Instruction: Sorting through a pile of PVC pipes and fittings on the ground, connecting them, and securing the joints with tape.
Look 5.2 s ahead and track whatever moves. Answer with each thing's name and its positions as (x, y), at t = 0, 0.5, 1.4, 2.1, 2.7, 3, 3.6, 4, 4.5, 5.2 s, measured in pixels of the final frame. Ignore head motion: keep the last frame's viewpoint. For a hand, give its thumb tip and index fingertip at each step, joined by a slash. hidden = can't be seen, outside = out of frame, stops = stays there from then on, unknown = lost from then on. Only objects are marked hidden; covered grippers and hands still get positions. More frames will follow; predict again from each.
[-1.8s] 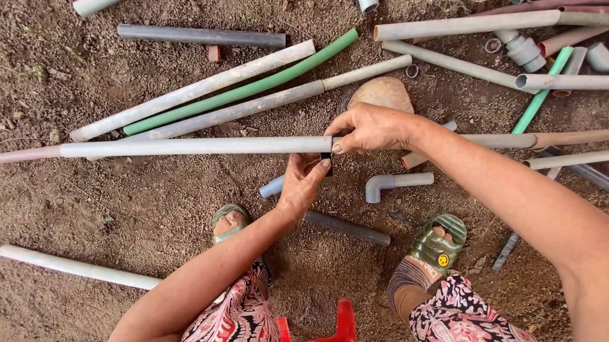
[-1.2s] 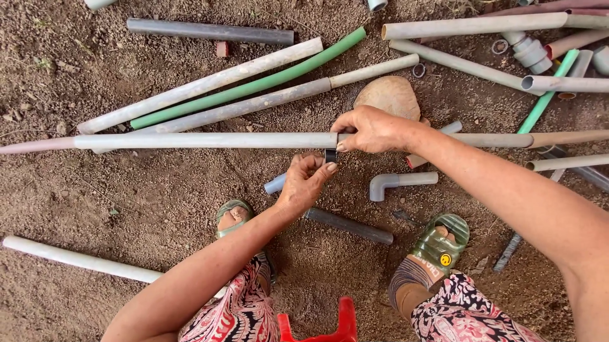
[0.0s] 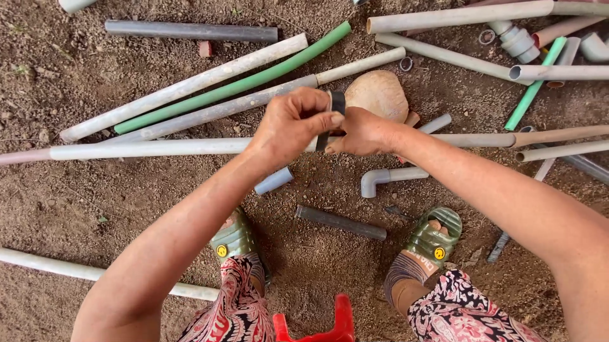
black tape roll: (336, 105) (329, 91) (315, 90) (318, 148) (334, 164) (346, 168) (341, 84) (335, 83) (319, 115) (331, 154)
long grey pipe with pink end: (186, 147) (190, 142) (190, 140) (188, 134) (196, 142) (194, 141) (189, 125) (193, 119) (197, 126) (196, 128)
long brown pipe: (563, 135) (568, 141) (566, 144) (570, 129) (567, 126) (562, 124) (575, 135) (580, 133) (571, 132) (583, 116)
left hand: (338, 117)/(336, 116) (339, 89)/(334, 92) (333, 94)/(316, 97) (336, 150)/(324, 148) (338, 175)/(334, 181) (347, 179)/(344, 186) (348, 79)/(342, 86) (338, 69)/(331, 82) (318, 155)/(298, 148) (337, 169)/(332, 173)
right hand: (323, 152)/(330, 147) (327, 155)/(325, 142) (330, 150)/(320, 132) (335, 140)/(325, 136) (339, 149)/(321, 134) (338, 144)/(322, 129) (337, 140)/(333, 126) (340, 140)/(335, 110) (336, 138)/(319, 115) (339, 130)/(322, 109)

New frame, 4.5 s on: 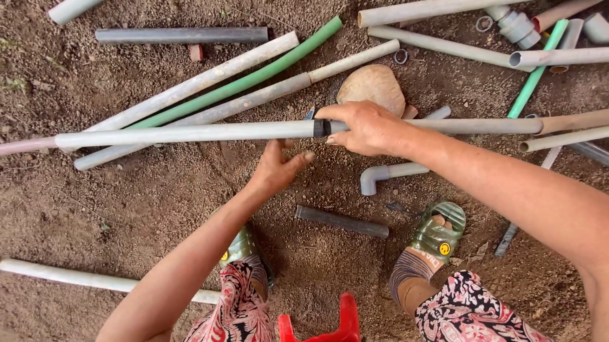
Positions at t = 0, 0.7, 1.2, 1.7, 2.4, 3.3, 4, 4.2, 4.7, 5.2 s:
black tape roll: (311, 116) (327, 154) (323, 155) (323, 162) (321, 166) (335, 186) (152, 173) (146, 185) (147, 179) (147, 179)
long grey pipe with pink end: (187, 133) (188, 133) (191, 138) (191, 145) (189, 145) (201, 139) (217, 136) (214, 137) (203, 138) (200, 141)
long brown pipe: (575, 122) (586, 103) (575, 112) (567, 118) (563, 117) (517, 126) (490, 134) (490, 130) (530, 123) (538, 123)
left hand: (314, 156)/(294, 150) (334, 169)/(329, 174) (333, 168)/(325, 171) (333, 177)/(323, 181) (331, 180)/(323, 176) (340, 211)/(331, 211) (168, 179)/(161, 182) (164, 192)/(152, 191) (166, 169)/(159, 169) (326, 157)/(321, 151)
right hand: (330, 138)/(312, 115) (332, 130)/(315, 109) (326, 136)/(308, 119) (323, 142)/(294, 124) (321, 151)/(310, 135) (314, 142)/(309, 126) (324, 150)/(318, 129) (320, 149)/(315, 129) stops

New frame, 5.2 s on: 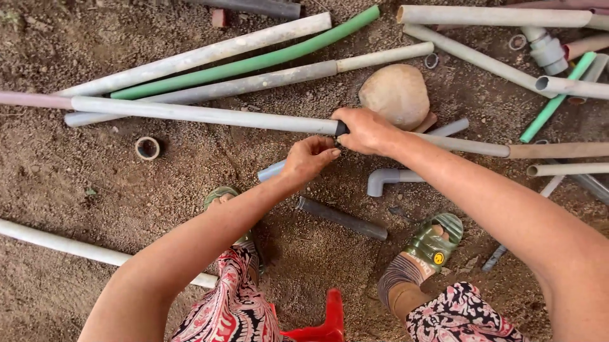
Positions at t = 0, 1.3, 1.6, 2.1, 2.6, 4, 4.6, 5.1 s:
black tape roll: (147, 148) (147, 148) (147, 148) (147, 148) (158, 137) (486, 209) stops
long grey pipe with pink end: (206, 115) (198, 114) (199, 115) (213, 93) (210, 93) (242, 100) (211, 133) (45, 135)
long brown pipe: (563, 150) (567, 136) (561, 137) (529, 105) outside outside (559, 137) (518, 105)
left hand: (340, 152)/(335, 145) (325, 134)/(333, 139) (300, 140)/(307, 140) (193, 145)/(189, 144) (170, 147)/(162, 139) (361, 104)/(376, 86) (210, 124)/(219, 100) (163, 128)/(174, 104)
right hand: (337, 138)/(334, 117) (340, 135)/(329, 120) (332, 134)/(330, 121) (349, 106)/(340, 86) (392, 225)/(385, 214) (566, 180)/(560, 175) outside (568, 95)/(568, 98)

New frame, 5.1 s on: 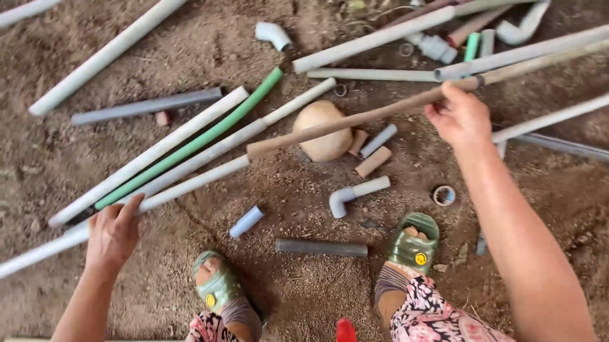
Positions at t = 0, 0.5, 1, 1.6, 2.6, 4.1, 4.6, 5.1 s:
long grey pipe with pink end: (38, 255) (22, 262) (21, 265) (26, 255) (41, 262) (50, 226) (82, 220) (92, 207)
long brown pipe: (419, 101) (420, 111) (410, 114) (415, 117) (422, 120) (418, 99) (433, 92) (433, 92)
left hand: (137, 218)/(140, 195) (138, 219)/(141, 199) (142, 225)/(147, 204) (146, 222)/(159, 202) (176, 235)/(181, 214) (192, 183)/(191, 172) (184, 188)/(180, 168) (224, 202)/(212, 217)
right hand: (442, 83)/(446, 85) (438, 97)/(446, 96) (426, 103)/(431, 101) (432, 107)/(440, 102) (406, 124)/(412, 119) (402, 103)/(401, 104) (429, 116)/(436, 128) (452, 189)/(453, 179)

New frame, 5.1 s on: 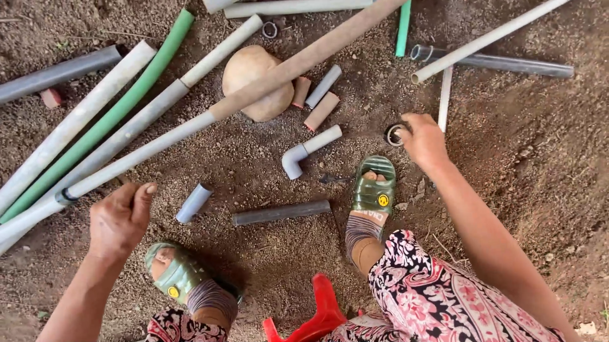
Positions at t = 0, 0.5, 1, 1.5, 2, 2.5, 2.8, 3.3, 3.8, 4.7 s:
black tape roll: (397, 134) (350, 133) (275, 176) (156, 214) hidden outside outside hidden outside outside
left hand: (152, 190)/(144, 209) (220, 182)/(231, 166) (278, 193)/(276, 179) (132, 220)/(141, 164) unknown
right hand: (401, 130)/(401, 120) (355, 128)/(352, 124) (296, 170)/(299, 182) (353, 182)/(331, 147) unknown

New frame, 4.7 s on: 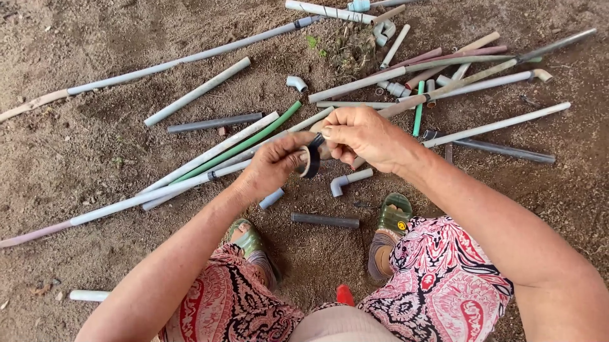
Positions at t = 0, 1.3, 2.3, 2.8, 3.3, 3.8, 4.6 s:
black tape roll: (308, 161) (284, 144) (301, 175) (305, 164) (303, 163) (304, 169) (314, 172)
long grey pipe with pink end: (141, 199) (141, 199) (155, 186) (149, 197) stops
long brown pipe: (400, 107) (400, 107) (394, 113) (394, 115) (389, 114) stops
left hand: (311, 155)/(320, 137) (289, 125)/(286, 127) (298, 165)/(297, 169) (303, 154)/(303, 156) (303, 155)/(301, 153) (310, 165)/(299, 166) (319, 179)/(315, 181)
right hand: (328, 136)/(324, 138) (339, 129)/(336, 132) (315, 150)/(312, 141) (311, 156)/(295, 145) (308, 154)/(296, 150) (306, 157)/(299, 154) (310, 158)/(303, 153)

